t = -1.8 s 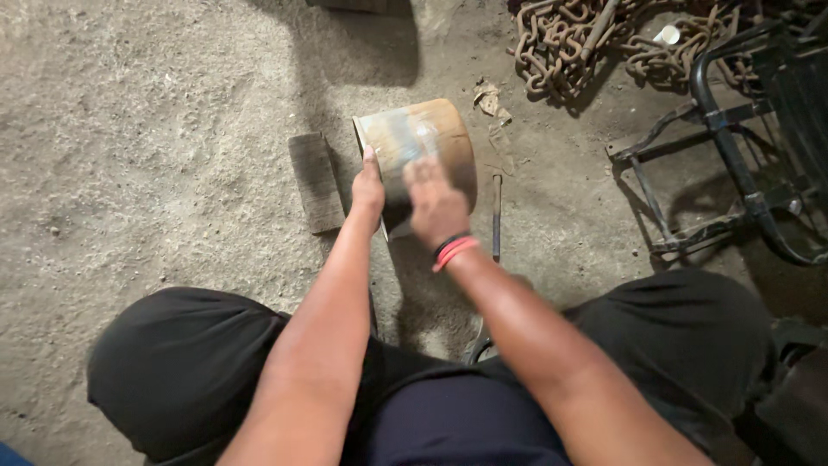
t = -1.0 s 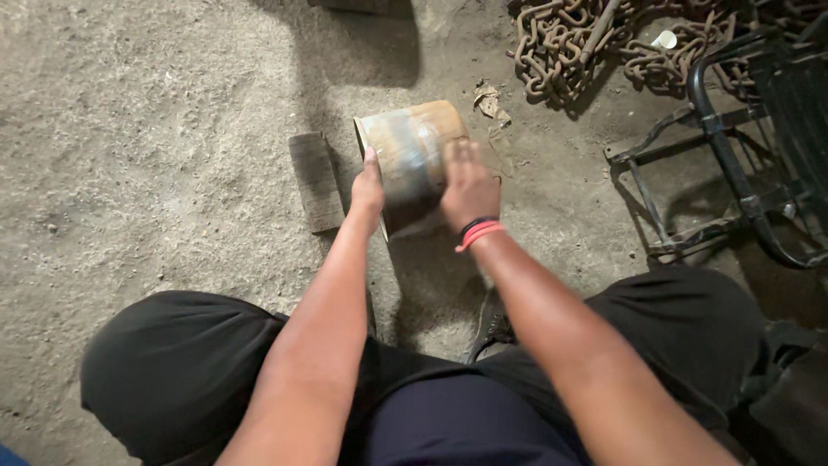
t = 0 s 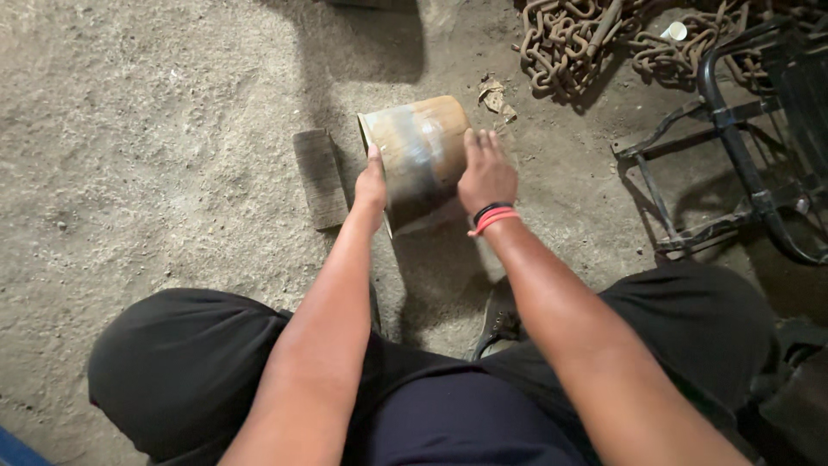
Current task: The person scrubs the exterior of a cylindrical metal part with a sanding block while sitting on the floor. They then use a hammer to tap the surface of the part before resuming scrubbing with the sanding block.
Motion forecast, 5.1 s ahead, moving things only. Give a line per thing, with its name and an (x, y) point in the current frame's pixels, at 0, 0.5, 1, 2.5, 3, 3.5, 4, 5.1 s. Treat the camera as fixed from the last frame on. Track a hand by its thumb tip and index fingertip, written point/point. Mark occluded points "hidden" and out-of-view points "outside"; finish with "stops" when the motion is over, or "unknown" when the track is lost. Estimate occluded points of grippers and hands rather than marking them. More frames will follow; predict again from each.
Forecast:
right hand: (476, 159)/(471, 130) (476, 160)/(470, 127) (468, 163)/(460, 130) (430, 189)/(416, 161) (418, 198)/(408, 171) (423, 197)/(409, 170) (465, 165)/(462, 135) (416, 189)/(413, 164)

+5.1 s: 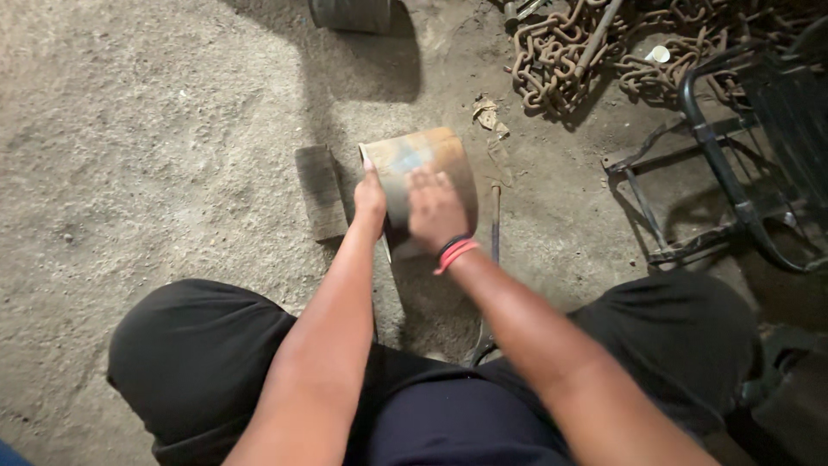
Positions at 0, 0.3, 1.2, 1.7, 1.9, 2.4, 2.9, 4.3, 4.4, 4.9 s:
flat brown sanding pad: hidden hidden hidden hidden hidden hidden (436, 154) (377, 164) (379, 163) (372, 168)
bolt-shaped metal hammer: (495, 225) (495, 225) (495, 225) (495, 225) hidden hidden hidden (490, 236) (489, 235) (482, 246)
left hand: (368, 163)/(379, 180) (360, 158)/(379, 179) (362, 162)/(374, 182) (363, 163)/(376, 177) (367, 164)/(378, 176) (369, 164)/(376, 179) (401, 155)/(389, 153) (388, 157)/(374, 149) (387, 158)/(373, 150) (380, 162)/(352, 158)
right hand: (416, 200)/(413, 176) (464, 170)/(463, 151) (413, 189)/(414, 167) (406, 206)/(404, 181) (442, 174)/(447, 151) (439, 175)/(441, 153) (440, 156)/(439, 150) (481, 252)/(482, 250) (482, 252)/(486, 252) (482, 254)/(478, 259)

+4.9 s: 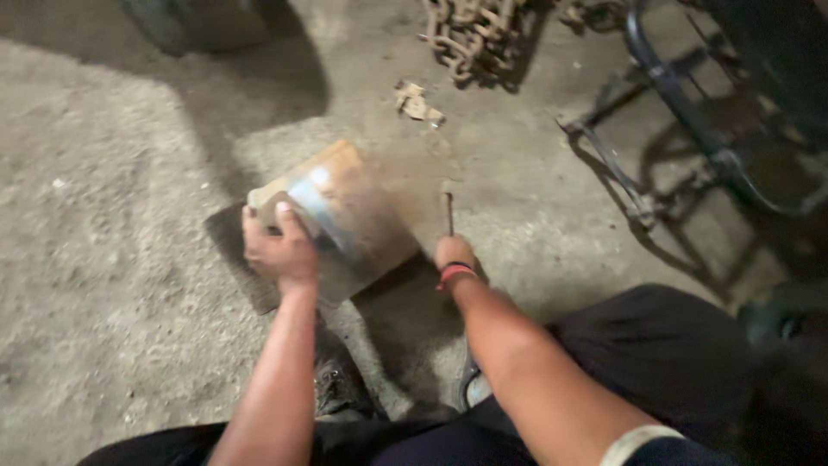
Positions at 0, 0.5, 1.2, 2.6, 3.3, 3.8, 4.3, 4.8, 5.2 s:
flat brown sanding pad: (276, 211) (283, 216) (294, 216) (277, 195) (276, 190) (273, 186) stops
bolt-shaped metal hammer: (449, 224) (444, 229) (449, 229) (353, 216) (357, 222) (352, 209) (349, 212) (339, 175) (335, 173)
left hand: (282, 204)/(249, 204) (276, 209)/(278, 197) (282, 199)/(289, 201) (272, 195)/(274, 201) (270, 190)/(276, 204) (269, 186)/(274, 202) (267, 187)/(273, 199) (266, 189)/(269, 194) (264, 190)/(268, 194)
right hand: (449, 239)/(447, 242) (438, 256)/(439, 258) (448, 200)/(447, 203) (376, 241)/(391, 233) (377, 243)/(388, 232) (373, 234)/(386, 219) (372, 232)/(388, 221) (368, 218)/(385, 211) (369, 223)/(385, 218)

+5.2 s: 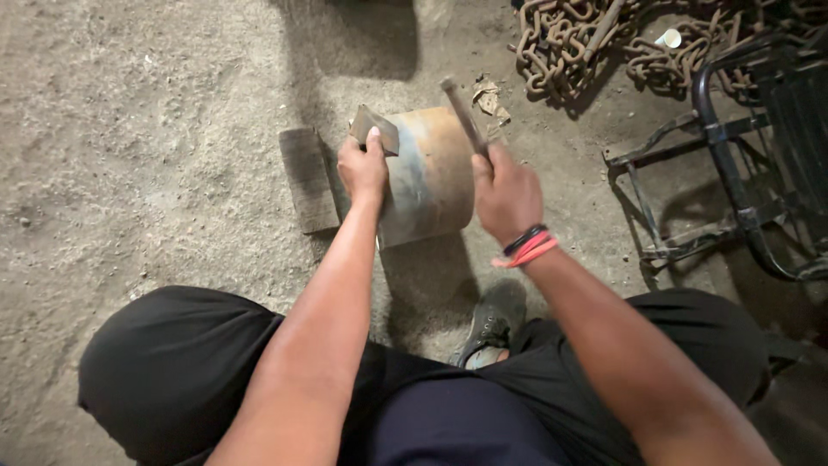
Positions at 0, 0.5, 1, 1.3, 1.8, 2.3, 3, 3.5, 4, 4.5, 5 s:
bolt-shaped metal hammer: (464, 118) (450, 168) (451, 148) (454, 167) (455, 166) (453, 166) (453, 166) (447, 167) (450, 183) (450, 189) (451, 207)
right hand: (476, 167)/(483, 170) (460, 189)/(469, 191) (463, 186)/(472, 186) (467, 184)/(474, 183) (469, 182)/(478, 189) (464, 182)/(473, 191) (465, 188)/(474, 196) (456, 188)/(466, 195) (457, 210)/(467, 213) (462, 221)/(474, 221) (459, 233)/(473, 233)

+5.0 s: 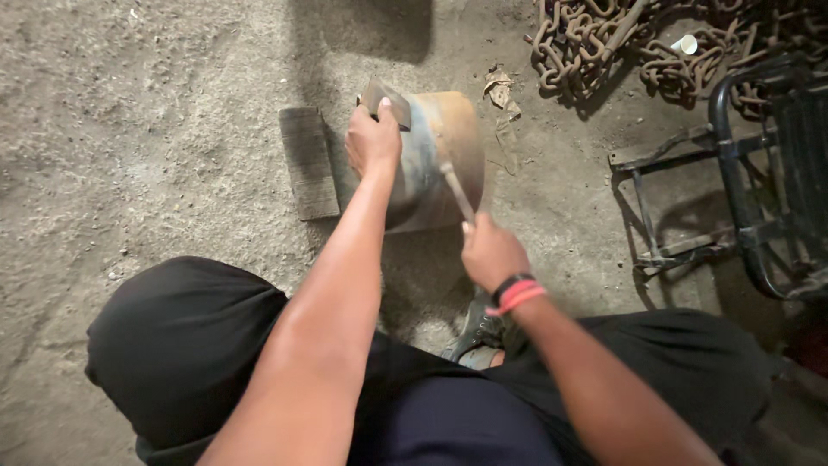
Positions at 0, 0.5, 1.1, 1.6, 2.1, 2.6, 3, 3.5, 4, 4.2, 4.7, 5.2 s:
rusty metal cylinder: (424, 160) (426, 157) (427, 156) (427, 154) (427, 155) (424, 154) (423, 151) (422, 153) (425, 143) stops
flat brown sanding pad: (387, 105) (390, 102) (392, 103) (392, 101) (391, 101) (389, 95) (386, 91) (389, 93) (386, 75) (387, 77) (385, 72) (384, 71)
bolt-shaped metal hammer: (459, 194) (456, 134) (460, 143) (463, 163) (463, 175) (466, 173) (461, 149) (458, 154) (461, 202) (460, 158) (460, 180) (455, 178)
left hand: (385, 100)/(374, 111) (389, 98)/(378, 111) (392, 100)/(382, 113) (391, 99)/(382, 112) (391, 100)/(381, 110) (388, 94)/(376, 105) (385, 90)/(374, 103) (388, 92)/(375, 104) (387, 73)/(373, 85) (389, 74)/(374, 85) (388, 69)/(372, 80) (386, 68)/(370, 79)
right hand: (466, 222)/(479, 223) (463, 158)/(475, 164) (467, 169)/(479, 173) (470, 193)/(483, 192) (472, 209)/(485, 211) (470, 207)/(480, 212) (464, 176)/(471, 188) (459, 182)/(467, 192) (461, 230)/(468, 235) (460, 184)/(468, 194) (459, 209)/(466, 217) (451, 202)/(458, 212)

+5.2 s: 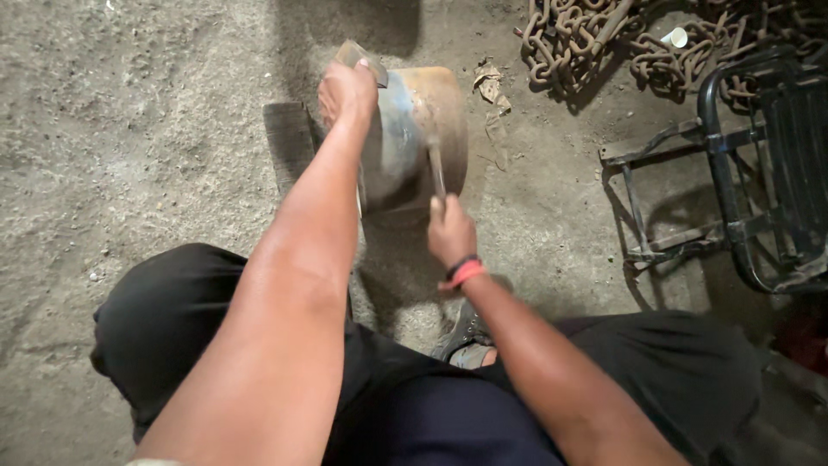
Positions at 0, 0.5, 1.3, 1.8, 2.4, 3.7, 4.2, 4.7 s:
bolt-shaped metal hammer: (437, 172) (438, 173) (439, 160) (448, 178) (452, 157) (441, 176) (441, 180) (446, 175)
right hand: (434, 196)/(441, 206) (434, 201)/(438, 211) (438, 187)/(445, 194) (443, 207)/(453, 219) (449, 189)/(458, 196) (438, 205)/(449, 216) (439, 207)/(448, 221) (445, 203)/(453, 214)

